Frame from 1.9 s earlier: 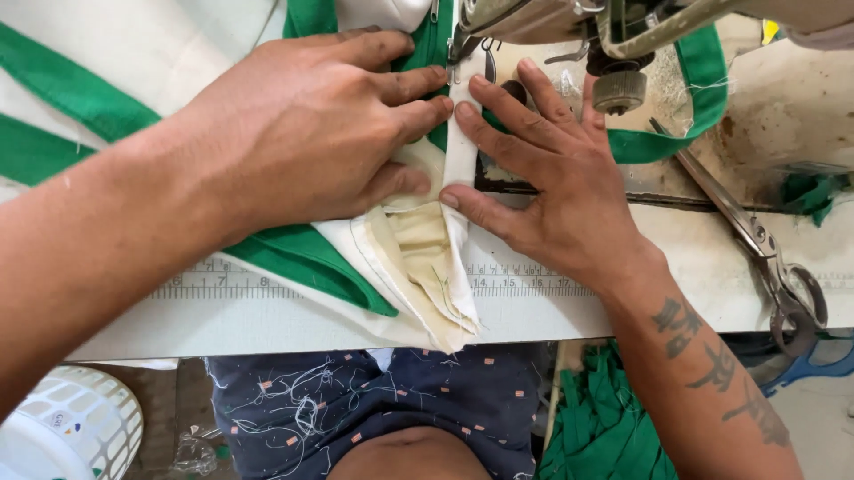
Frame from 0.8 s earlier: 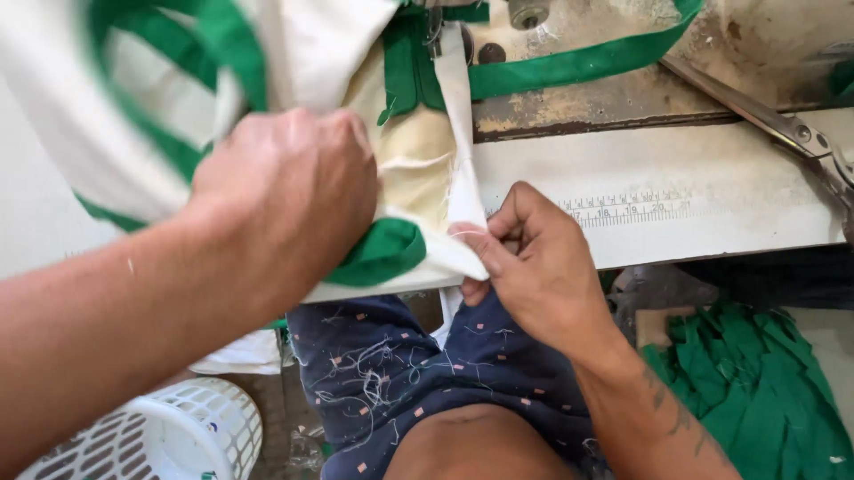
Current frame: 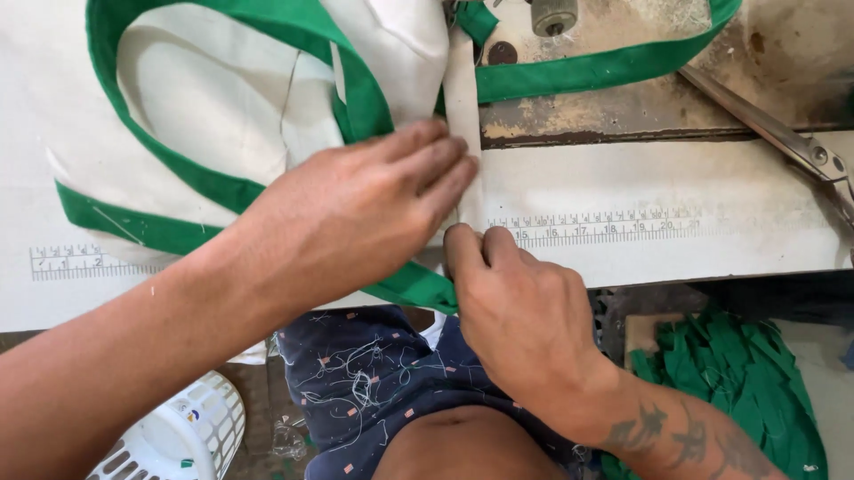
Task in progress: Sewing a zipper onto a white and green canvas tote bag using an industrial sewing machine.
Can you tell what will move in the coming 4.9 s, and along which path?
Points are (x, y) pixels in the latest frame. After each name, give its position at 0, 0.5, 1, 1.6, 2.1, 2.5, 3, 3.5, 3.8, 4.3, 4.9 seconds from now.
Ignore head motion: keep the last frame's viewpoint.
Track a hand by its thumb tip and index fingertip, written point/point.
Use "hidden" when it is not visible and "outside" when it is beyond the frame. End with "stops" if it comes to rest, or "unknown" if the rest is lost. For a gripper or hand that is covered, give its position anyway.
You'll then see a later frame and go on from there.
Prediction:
white canvas tote bag with green straps and zipper: (280, 120) (282, 127) (245, 113) (260, 108) (249, 105) (259, 105) (262, 65) (319, 69) (248, 205) (215, 148) (253, 174)
left hand: (423, 196)/(456, 159) (410, 214)/(461, 164) (367, 108)/(371, 85) (406, 129)/(420, 95) (413, 130)/(406, 126) (405, 135)/(416, 121) (398, 84)/(405, 78) unknown
right hand: (482, 258)/(475, 271) (489, 199)/(503, 177) (502, 221)/(456, 143) (469, 211)/(455, 144) (467, 217)/(450, 156) (471, 217)/(453, 155) (461, 177)/(445, 109) (446, 149)/(435, 77) (457, 363)/(433, 260) (431, 386)/(463, 376) (479, 369)/(486, 301)

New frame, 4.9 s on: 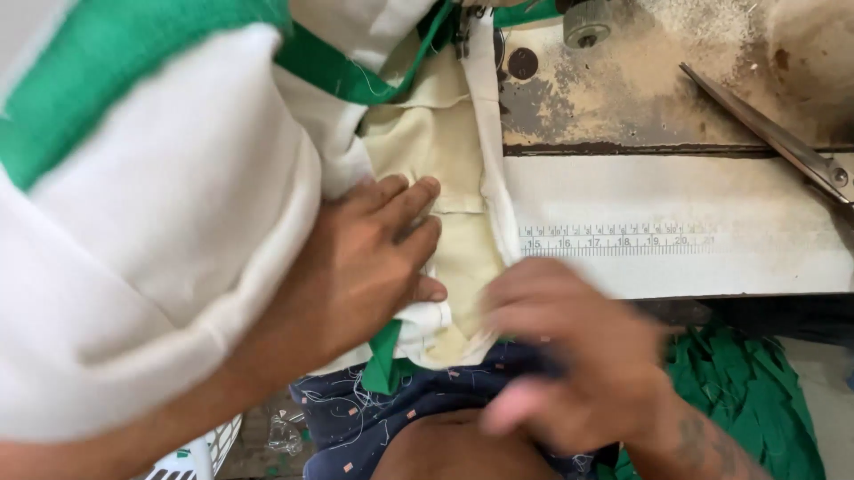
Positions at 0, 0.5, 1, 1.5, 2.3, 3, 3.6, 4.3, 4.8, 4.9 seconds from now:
white canvas tote bag with green straps and zipper: (267, 173) (273, 179) (288, 173) (287, 179) (284, 154) (312, 135) (179, 189) (251, 254) (233, 185) (262, 177)
left hand: (435, 289)/(424, 231) (441, 282)/(428, 250) (459, 189)/(479, 120) (451, 202)/(469, 107) (447, 188)/(472, 99) (412, 188)/(387, 58) (254, 365)/(335, 322) outside/(451, 450) (436, 177)/(443, 167) (440, 212)/(435, 174)
right hand: (491, 387)/(499, 316) (499, 213)/(521, 251) (495, 222)/(494, 240) (472, 187)/(473, 97) (478, 162)/(472, 71) (471, 240)/(501, 138) (465, 333)/(506, 258) (478, 256)/(529, 249) (485, 252)/(526, 266) (505, 246)/(526, 269)

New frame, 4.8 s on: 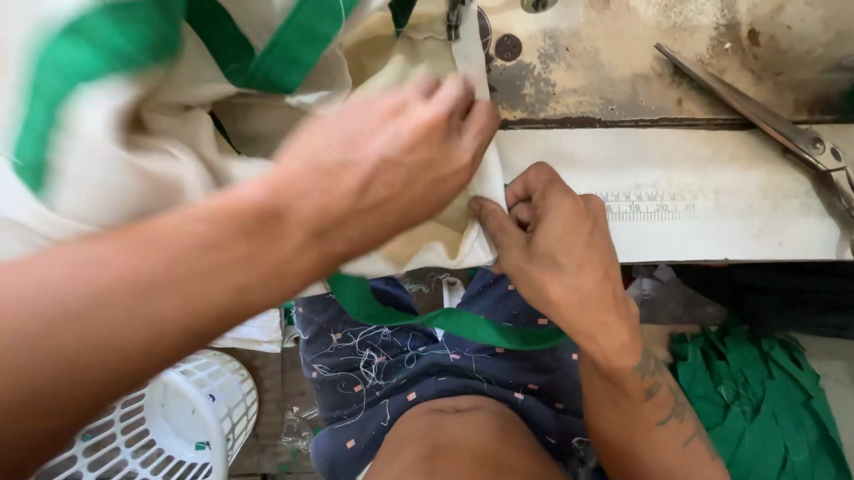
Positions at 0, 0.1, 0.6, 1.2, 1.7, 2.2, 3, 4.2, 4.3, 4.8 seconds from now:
white canvas tote bag with green straps and zipper: (254, 133) (278, 132) (281, 130) (290, 137) (283, 121) (291, 109) (260, 70) (303, 171) (294, 159) (294, 164)
left hand: (426, 127)/(433, 120) (433, 167)/(429, 134) (435, 155)/(474, 111) (433, 185)/(468, 113) (433, 188)/(463, 129) (428, 179)/(461, 119) (419, 123)/(451, 55) (272, 130)/(319, 79) (334, 166)/(374, 125) (379, 136)/(371, 145)
right hand: (476, 206)/(513, 218) (494, 200)/(513, 221) (488, 233)/(488, 239) (474, 174)/(472, 99) (466, 175)/(465, 103) (470, 166)/(467, 105) (493, 139)/(525, 78) (391, 316)/(405, 262) (398, 306)/(420, 264) (449, 316)/(466, 235)

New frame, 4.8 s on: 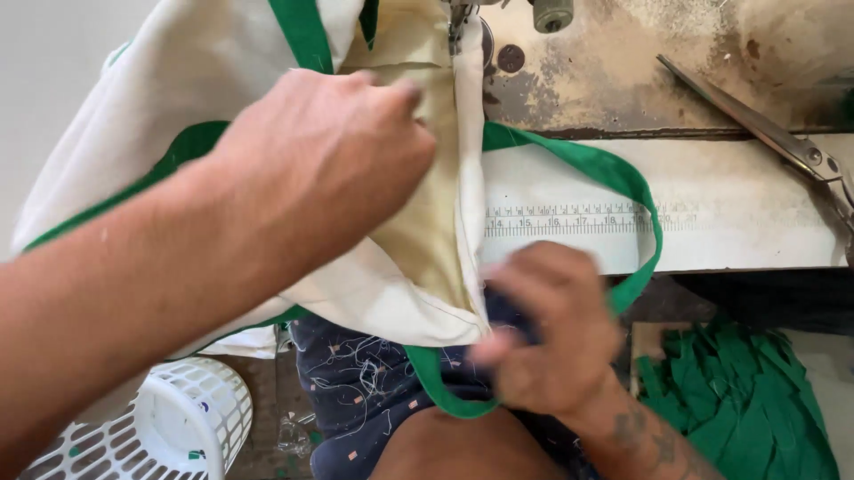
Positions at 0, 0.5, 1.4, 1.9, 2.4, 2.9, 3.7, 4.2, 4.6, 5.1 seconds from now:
white canvas tote bag with green straps and zipper: (294, 187) (293, 173) (310, 160) (305, 179) (312, 169) (315, 157) (302, 169) (306, 165) (301, 164) (303, 155)
left hand: (382, 156)/(373, 165) (413, 219)/(446, 130) (425, 197)/(468, 137) (415, 212)/(466, 141) (410, 182)/(465, 133) (445, 168)/(483, 127) (431, 200)/(469, 143) (426, 213)/(460, 130) (426, 204)/(462, 122) (429, 212)/(462, 136)
right hand: (462, 350)/(476, 264) (444, 268)/(476, 276) (485, 264)/(523, 242) (492, 220)/(531, 219) (499, 230)/(544, 260) (478, 265)/(477, 270) (592, 99)/(653, 99) (470, 181)/(482, 99) (466, 238)/(503, 225) (475, 239)/(473, 247)

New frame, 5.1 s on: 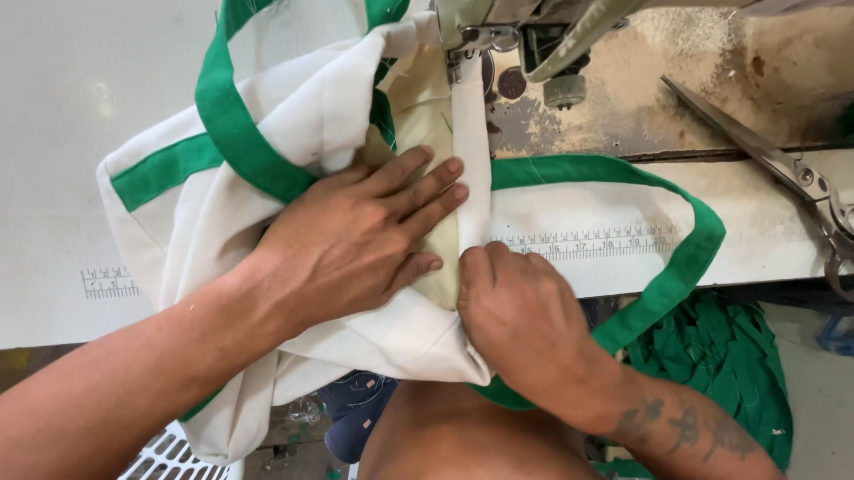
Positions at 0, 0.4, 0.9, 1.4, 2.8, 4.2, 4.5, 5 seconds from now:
white canvas tote bag with green straps and zipper: (307, 213) (307, 211) (301, 247) (306, 232) (304, 218) (308, 219) (309, 227) (330, 278)
left hand: (436, 264)/(465, 187) (423, 273)/(468, 187) (392, 187)/(414, 138) (415, 256)/(462, 193) (437, 244)/(461, 161) (422, 237)/(463, 164) (404, 210)/(428, 153) (299, 177)/(296, 94)
right hand: (480, 282)/(477, 289) (456, 251)/(467, 169) (452, 266)/(458, 176) (455, 263)/(458, 172) (508, 290)/(517, 317) (469, 218)/(471, 144) (476, 218)/(465, 152) (390, 201)/(395, 154)

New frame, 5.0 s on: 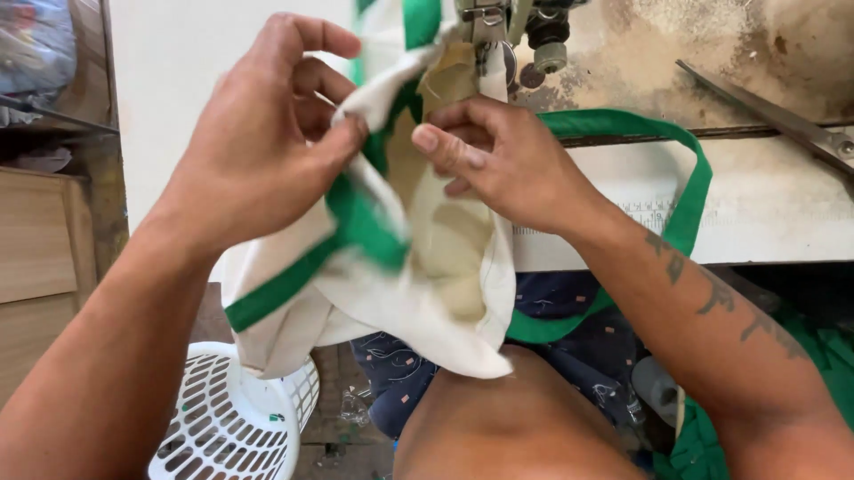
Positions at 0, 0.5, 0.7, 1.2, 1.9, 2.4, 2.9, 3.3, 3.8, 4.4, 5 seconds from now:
white canvas tote bag with green straps and zipper: (374, 207) (367, 215) (369, 216) (360, 221) (366, 260) (368, 288) (377, 273) (392, 268) (383, 248) (377, 249) (371, 252)
left hand: (355, 123)/(356, 61) (333, 163)/(346, 127) (340, 176)/(371, 156) (357, 254)/(401, 182) (384, 257)/(404, 206) (418, 195)/(408, 212) (442, 178)/(401, 202) (451, 193)/(431, 196) (436, 292)/(483, 259) (395, 266)/(447, 194) (408, 291)/(417, 282)
right hand: (419, 141)/(431, 123) (439, 130)/(436, 112) (433, 141)/(432, 130) (479, 171)/(492, 157) (414, 259)/(422, 237) (445, 267)/(448, 262) (433, 268)/(449, 289) (514, 347)/(516, 361) (553, 322)/(531, 311) (514, 352)/(536, 378) (510, 334)/(517, 355)

